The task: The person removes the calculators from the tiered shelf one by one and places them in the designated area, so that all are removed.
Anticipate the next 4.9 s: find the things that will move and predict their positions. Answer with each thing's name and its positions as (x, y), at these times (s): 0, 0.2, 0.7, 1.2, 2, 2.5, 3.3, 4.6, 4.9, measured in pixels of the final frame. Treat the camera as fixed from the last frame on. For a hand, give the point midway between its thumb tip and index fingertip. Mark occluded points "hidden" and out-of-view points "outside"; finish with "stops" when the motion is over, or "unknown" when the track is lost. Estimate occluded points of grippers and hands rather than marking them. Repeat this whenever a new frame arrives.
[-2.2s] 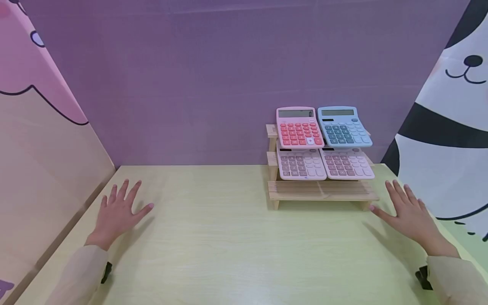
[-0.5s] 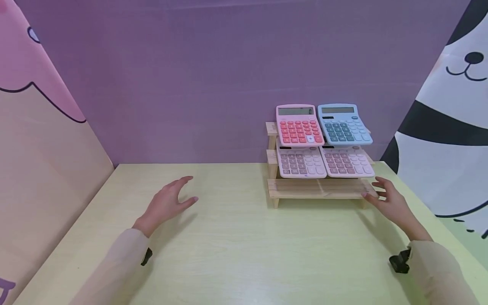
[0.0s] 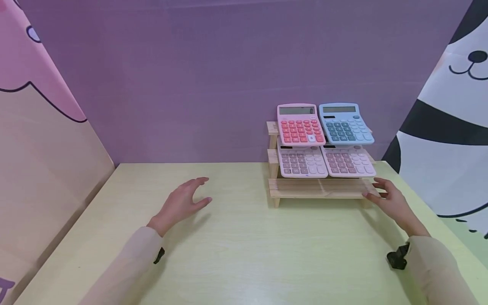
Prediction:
left hand: (220, 188) (226, 189) (246, 190) (265, 188) (279, 181) (284, 183) stops

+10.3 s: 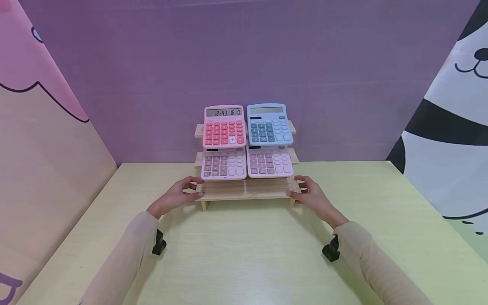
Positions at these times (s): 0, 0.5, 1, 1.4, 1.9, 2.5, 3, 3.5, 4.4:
right hand: (298, 184) (302, 182) (311, 166) (313, 152) (306, 144) (297, 139) stops

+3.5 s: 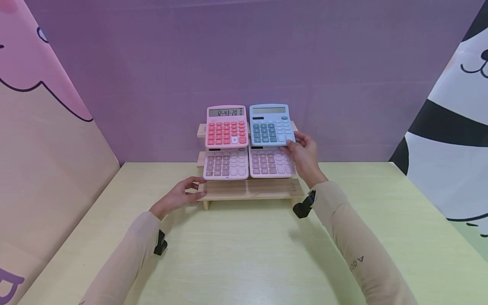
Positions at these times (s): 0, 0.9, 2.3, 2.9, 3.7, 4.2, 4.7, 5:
light blue calculator: (272, 125) (273, 126) (297, 127) (317, 129) (330, 142) (327, 156) (325, 162) (323, 165)
right hand: (297, 137) (300, 137) (324, 138) (343, 141) (355, 153) (352, 166) (349, 173) (348, 175)

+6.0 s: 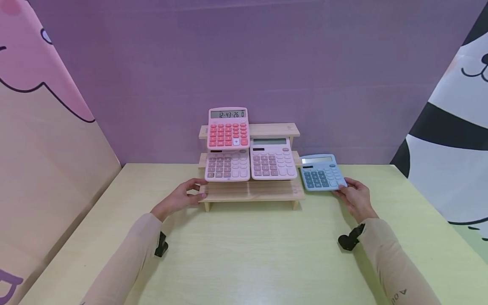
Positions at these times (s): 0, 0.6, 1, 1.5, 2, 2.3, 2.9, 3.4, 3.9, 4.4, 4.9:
right hand: (346, 181) (345, 182) (344, 183) (344, 184) (344, 185) (344, 187) (349, 183) (344, 175) (329, 169) (317, 163) (307, 154)

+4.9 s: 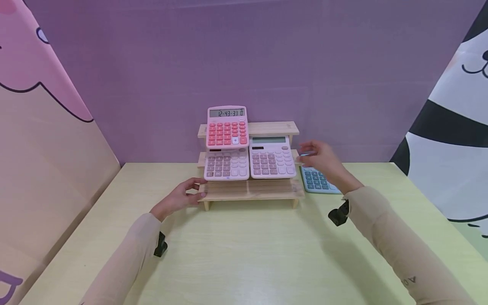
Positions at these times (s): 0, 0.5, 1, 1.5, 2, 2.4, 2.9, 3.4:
right hand: (306, 152) (286, 151) (271, 148) (260, 143) (256, 140) stops

